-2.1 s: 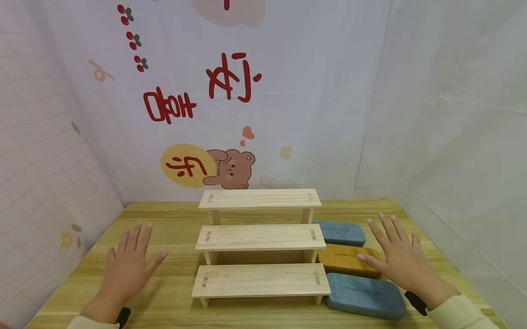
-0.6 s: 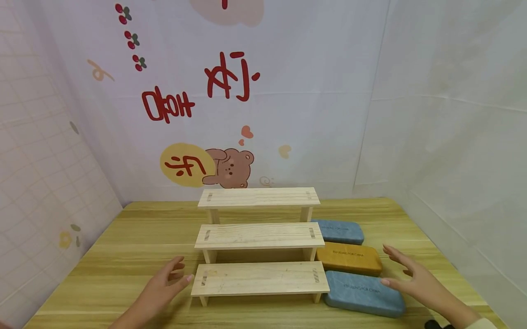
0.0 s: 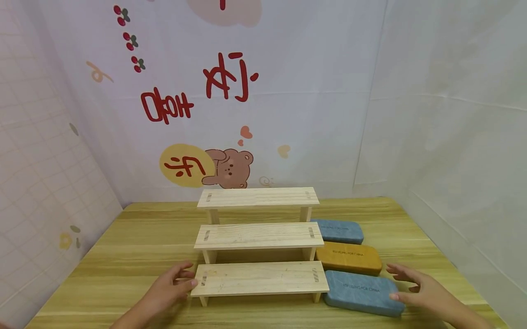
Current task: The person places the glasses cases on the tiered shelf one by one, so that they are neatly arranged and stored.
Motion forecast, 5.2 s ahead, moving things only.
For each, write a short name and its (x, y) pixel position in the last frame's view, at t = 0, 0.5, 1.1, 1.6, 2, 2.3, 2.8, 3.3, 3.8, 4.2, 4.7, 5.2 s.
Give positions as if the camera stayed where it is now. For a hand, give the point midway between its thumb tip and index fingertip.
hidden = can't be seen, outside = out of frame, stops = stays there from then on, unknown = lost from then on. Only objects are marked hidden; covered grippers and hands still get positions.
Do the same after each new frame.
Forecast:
blue glasses case: (363, 292) (363, 292) (363, 292) (363, 292) (363, 290) (367, 287) (378, 270) (370, 239) (351, 214) (330, 198) (306, 192) (285, 188)
right hand: (392, 279) (389, 288) (387, 294) (386, 295) (387, 292) (391, 286) (406, 269) (396, 241) (374, 215) (352, 198) (327, 191) (305, 186)

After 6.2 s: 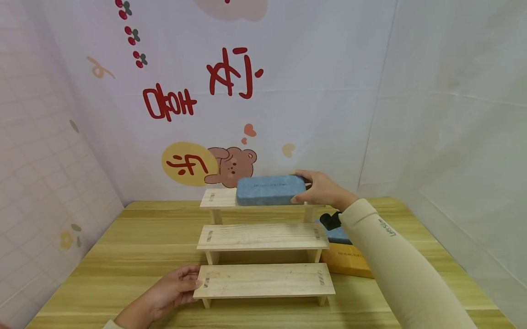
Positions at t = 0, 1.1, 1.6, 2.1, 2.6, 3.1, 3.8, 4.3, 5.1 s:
mustard yellow glasses case: (348, 260) (348, 260) (348, 260) (348, 260) (348, 260) (348, 260) (348, 260) (359, 260) (359, 262)
right hand: (291, 186) (290, 186) (304, 180) (333, 191) (358, 209) (375, 229) (373, 249) (373, 257) (372, 261)

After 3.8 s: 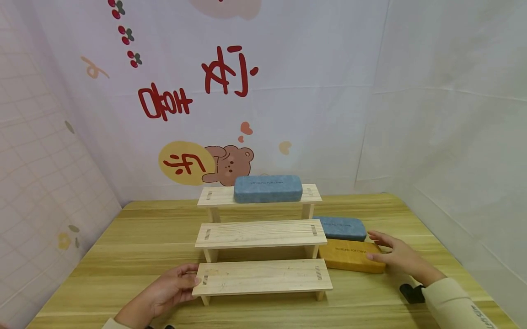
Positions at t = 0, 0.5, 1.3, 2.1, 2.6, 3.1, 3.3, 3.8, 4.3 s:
mustard yellow glasses case: (351, 256) (351, 255) (351, 256) (355, 250) (363, 235) (366, 225) (363, 224) (344, 224) (319, 221)
right hand: (370, 245) (370, 252) (369, 257) (375, 251) (385, 239) (391, 230) (387, 227) (367, 225) (342, 222)

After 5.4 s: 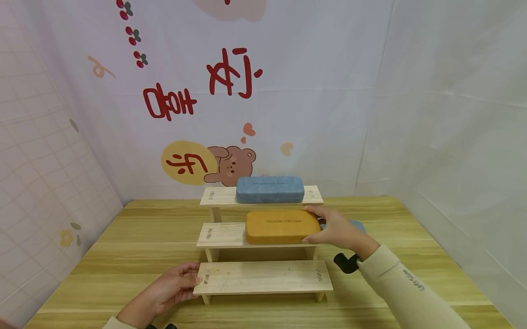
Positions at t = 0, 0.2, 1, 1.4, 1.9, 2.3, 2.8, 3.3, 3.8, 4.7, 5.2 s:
mustard yellow glasses case: (282, 227) (277, 228) (272, 229) stops
blue glasses case: (357, 227) (357, 227) (357, 227) (357, 227) (357, 227) (357, 227) (357, 227) (357, 227) (357, 227) (357, 227) (339, 226)
right hand: (303, 226) (298, 227) (291, 228) (289, 226) (288, 226) (290, 226) (309, 225) (333, 221) (345, 219) (351, 225) (352, 232)

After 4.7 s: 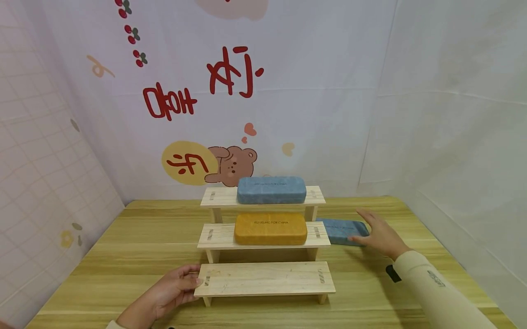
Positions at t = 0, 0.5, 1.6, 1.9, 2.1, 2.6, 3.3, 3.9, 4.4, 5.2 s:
blue glasses case: (343, 231) (343, 231) (343, 232) (344, 232) (344, 231) (348, 226) (363, 226) (377, 231) (379, 239) (362, 265)
right hand: (354, 226) (355, 232) (357, 234) (357, 234) (357, 233) (361, 229) (382, 228) (396, 232) (397, 237) (373, 253)

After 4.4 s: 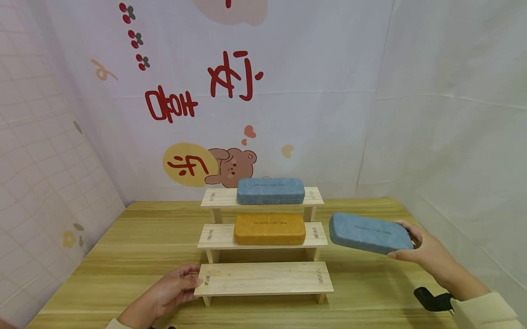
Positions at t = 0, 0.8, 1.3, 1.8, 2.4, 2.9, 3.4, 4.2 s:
blue glasses case: (371, 234) (347, 252) (320, 265) (299, 272) (281, 275) (274, 276) stops
right hand: (393, 237) (370, 252) (343, 263) (321, 271) (300, 276) (294, 277) (291, 276) (289, 276)

